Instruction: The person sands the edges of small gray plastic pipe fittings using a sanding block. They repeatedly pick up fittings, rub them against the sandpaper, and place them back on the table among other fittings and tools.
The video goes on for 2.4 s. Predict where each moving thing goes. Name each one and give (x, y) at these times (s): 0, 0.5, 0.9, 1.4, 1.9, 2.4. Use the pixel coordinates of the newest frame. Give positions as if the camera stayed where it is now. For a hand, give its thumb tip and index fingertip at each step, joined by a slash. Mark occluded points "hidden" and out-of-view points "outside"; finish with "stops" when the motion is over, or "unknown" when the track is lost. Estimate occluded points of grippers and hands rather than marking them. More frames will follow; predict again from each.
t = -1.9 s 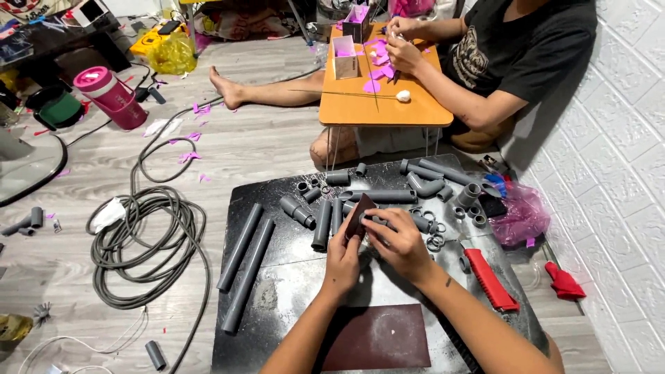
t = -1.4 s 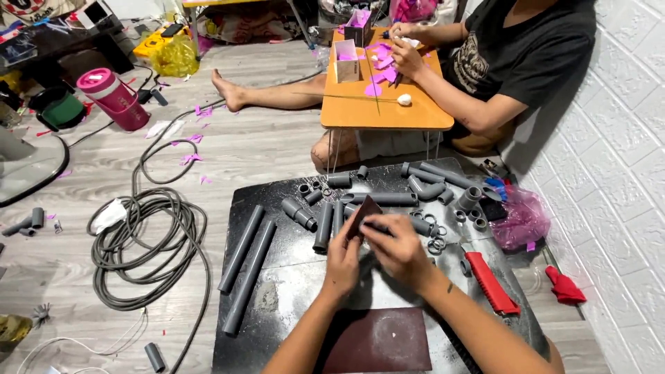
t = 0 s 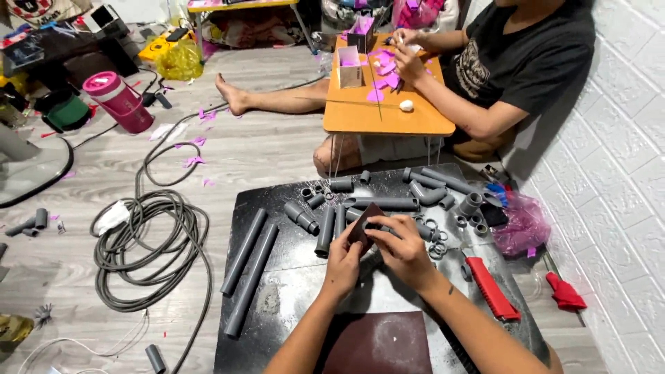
right hand: (373, 233)/(364, 232) (373, 233)/(365, 230) (372, 233)/(364, 230) (372, 234)/(365, 228) (373, 233)/(368, 226) (372, 233)/(371, 219)

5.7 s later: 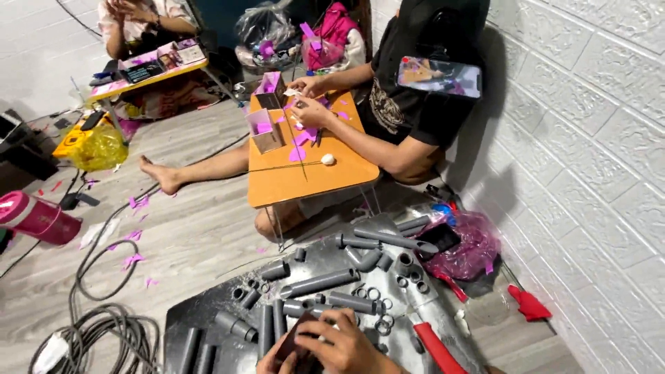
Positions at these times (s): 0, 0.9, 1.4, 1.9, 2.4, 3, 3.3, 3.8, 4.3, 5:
small maroon sanding block: (298, 338) (303, 321) (305, 322) (306, 319) (313, 314) (307, 323) (313, 317) (309, 322) stops
small gray plastic pipe ring: hidden (308, 331) (308, 332) (310, 331) (301, 342) (313, 327) (307, 336) (314, 327) (307, 337) (320, 322)
left hand: (296, 353)/(301, 330) (302, 344)/(300, 317) (305, 348)/(302, 319) (303, 348)/(302, 317) (309, 346)/(310, 317) (304, 353)/(305, 321) (315, 353)/(314, 325) (308, 355)/(308, 325) (303, 349)/(304, 321) (295, 348)/(293, 318)
right hand: (308, 342)/(300, 340) (317, 336)/(305, 339) (318, 335)/(305, 340) (319, 335)/(309, 342) (306, 348)/(299, 344) (317, 332)/(310, 326) (311, 341)/(306, 336) (318, 329)/(310, 324) (313, 342)/(306, 345) (323, 323)/(316, 329)

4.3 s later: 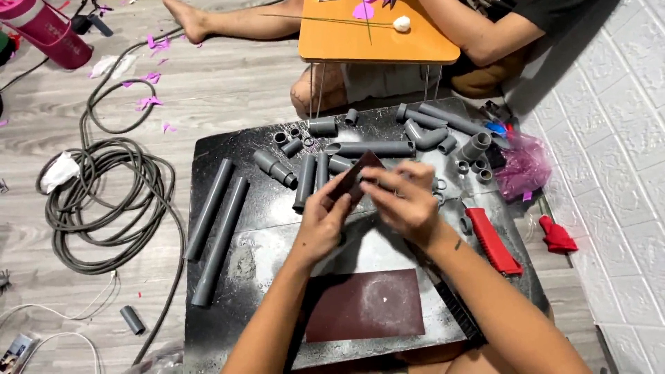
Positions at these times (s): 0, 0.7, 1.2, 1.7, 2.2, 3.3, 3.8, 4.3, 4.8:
small maroon sanding block: (356, 178) (351, 176) (378, 242) stops
small gray plastic pipe ring: (364, 180) (386, 164) (391, 163) (372, 185) (368, 196) (365, 193) (367, 195) (363, 198) (360, 197)
small gray plastic pipe ring: hidden (338, 238) (338, 238) (332, 218) (352, 198) (343, 193) (351, 197) (344, 203) (341, 201)
left hand: (350, 196)/(358, 168) (341, 193)/(347, 162) (345, 221)/(347, 203) (335, 234)/(334, 224) (348, 202)/(350, 200) (344, 199)/(346, 183) (358, 201)/(358, 188) (349, 200)/(331, 162) (348, 201)/(320, 159)
right hand: (369, 187)/(361, 187) (388, 168)/(380, 169) (389, 167)/(389, 157) (368, 187)/(374, 179) (360, 195)/(365, 183) (364, 195)/(365, 184) (363, 195)/(365, 188) (361, 196)/(361, 188) (362, 200)/(361, 192)

